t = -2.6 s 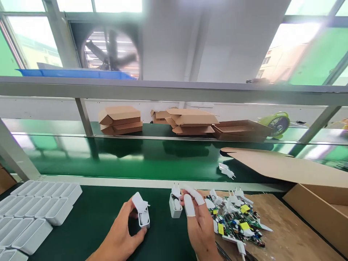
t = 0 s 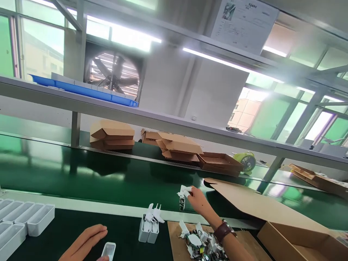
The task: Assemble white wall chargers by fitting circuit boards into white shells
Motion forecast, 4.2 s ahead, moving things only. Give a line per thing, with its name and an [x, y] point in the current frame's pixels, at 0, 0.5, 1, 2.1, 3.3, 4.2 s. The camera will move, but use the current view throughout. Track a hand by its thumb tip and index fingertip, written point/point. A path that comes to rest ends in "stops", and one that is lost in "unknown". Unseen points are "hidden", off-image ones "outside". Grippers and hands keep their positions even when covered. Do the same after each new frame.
white charger shell: [97, 258] [103, 259] [101, 259] outside outside outside
circuit board with white plug cap: [183, 199] outside outside [155, 243] [138, 249] [141, 249]
right hand: [177, 192]/[178, 190] outside outside/[125, 257] outside/[145, 241] outside/[130, 254] outside/[128, 259]

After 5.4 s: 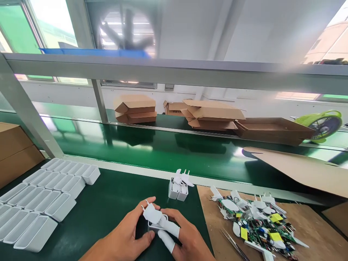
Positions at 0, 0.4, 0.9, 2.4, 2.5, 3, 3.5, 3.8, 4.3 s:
white charger shell: [156, 223] [158, 222] [156, 225] [155, 226] [156, 228] [155, 219] [162, 187] [165, 190] [165, 190]
circuit board with white plug cap: [153, 215] [151, 223] [152, 224] [161, 208] [160, 211] [164, 204] [160, 179] [165, 177] [165, 177]
white charger shell: [91, 174] [91, 174] [91, 174] [91, 174] [91, 174] [91, 174] [91, 174] [91, 174] [110, 177]
left hand: [150, 232]/[154, 200] [154, 244]/[145, 187] [153, 232]/[157, 211] [152, 238]/[150, 202] [152, 240]/[151, 206] [152, 229]/[154, 202] [161, 195]/[157, 171] [154, 196]/[151, 170] [114, 177]/[110, 185]
right hand: [166, 231]/[155, 217] [167, 233]/[154, 228] [165, 236]/[155, 226] [161, 219]/[153, 215] [163, 220]/[151, 218] [163, 220]/[156, 213] [194, 207]/[192, 189] [198, 204]/[198, 187] [188, 219]/[186, 197]

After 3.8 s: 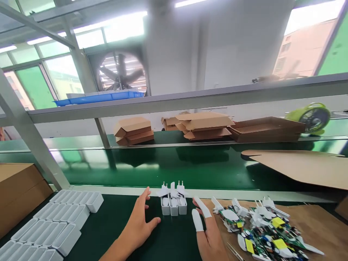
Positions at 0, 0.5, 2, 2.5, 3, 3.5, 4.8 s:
white charger shell: [95, 202] [110, 202] [148, 240] [150, 238] [149, 238] [149, 238] [162, 244]
circuit board with white plug cap: hidden hidden [169, 250] [156, 237] stops
left hand: [154, 215]/[148, 188] [113, 200]/[111, 209] [146, 257]/[147, 214] [148, 248]/[145, 212] unknown
right hand: [196, 217]/[194, 199] [183, 232]/[176, 208] [184, 260]/[167, 239] [171, 252]/[157, 228] [174, 251]/[159, 222] [169, 246]/[156, 222] [168, 248]/[154, 241]

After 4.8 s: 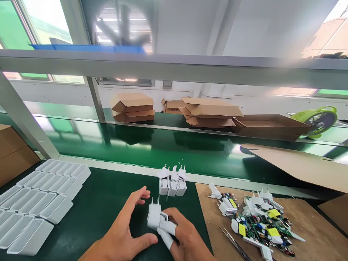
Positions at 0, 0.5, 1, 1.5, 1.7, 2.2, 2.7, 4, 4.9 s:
white charger shell: [160, 223] [157, 222] [157, 221] [156, 222] [156, 224] [156, 220] [161, 219] [150, 215] [148, 223]
circuit board with white plug cap: [155, 215] [148, 219] [147, 220] [157, 201] [157, 203] [164, 198] [157, 209] [153, 208] [138, 198]
metal tweezers: [235, 243] [235, 243] [235, 243] [235, 243] [235, 243] [235, 243] [235, 243] [235, 243] [205, 235]
left hand: [151, 233]/[143, 189] [150, 225]/[155, 208] [148, 222]/[153, 216] [151, 236]/[146, 197] [150, 235]/[147, 201] [154, 239]/[147, 199] [155, 245]/[133, 190] [149, 221]/[146, 194] [135, 225]/[159, 218]
right hand: [167, 228]/[155, 222] [165, 232]/[155, 222] [161, 233]/[154, 218] [162, 217]/[153, 215] [162, 218]/[152, 218] [160, 221]/[157, 210] [164, 229]/[153, 219] [162, 230]/[155, 221] outside

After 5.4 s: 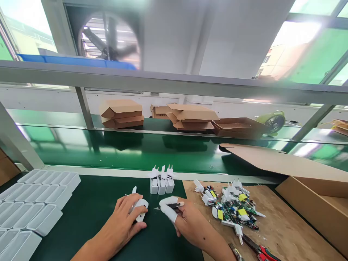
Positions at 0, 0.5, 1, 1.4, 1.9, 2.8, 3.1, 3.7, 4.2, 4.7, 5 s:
white charger shell: [141, 211] [142, 218] [140, 218] [141, 217] [142, 219] [142, 222] [142, 220] [135, 223] [134, 222] [139, 222] [138, 223]
circuit board with white plug cap: [134, 191] [137, 192] [137, 192] [137, 192] [135, 193] [134, 195] [134, 195] [139, 199] [139, 201] [133, 195] [133, 196]
metal tweezers: [170, 207] [172, 209] [164, 228] [165, 229] [161, 225] [155, 221] [150, 220] [206, 230] [193, 229] [178, 228] [168, 227]
left hand: [140, 217]/[145, 211] [145, 218]/[150, 205] [143, 218]/[147, 208] [144, 216]/[147, 208] [144, 218]/[149, 208] [144, 221]/[151, 212] [145, 221]/[151, 212] [151, 232]/[141, 205] [152, 239]/[141, 206] [147, 224]/[145, 212] [144, 224]/[144, 214]
right hand: [165, 212]/[165, 218] [158, 213]/[156, 215] [150, 228]/[144, 229] [150, 228]/[143, 229] [150, 226]/[147, 232] [155, 229]/[152, 230] [152, 229]/[149, 231] [202, 226]/[189, 209] [201, 238]/[193, 221] unknown

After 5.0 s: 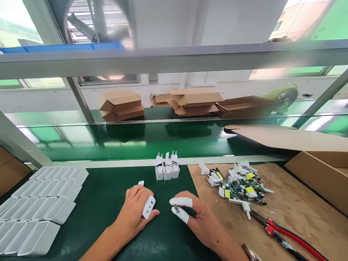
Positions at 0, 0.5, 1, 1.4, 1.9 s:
metal tweezers: [177, 210] [173, 208] [169, 211] [168, 211] [163, 203]
right hand: [176, 206]/[171, 207] [155, 213]/[153, 217] [155, 211]/[150, 218] [160, 212]/[151, 219] [162, 214]/[158, 216]

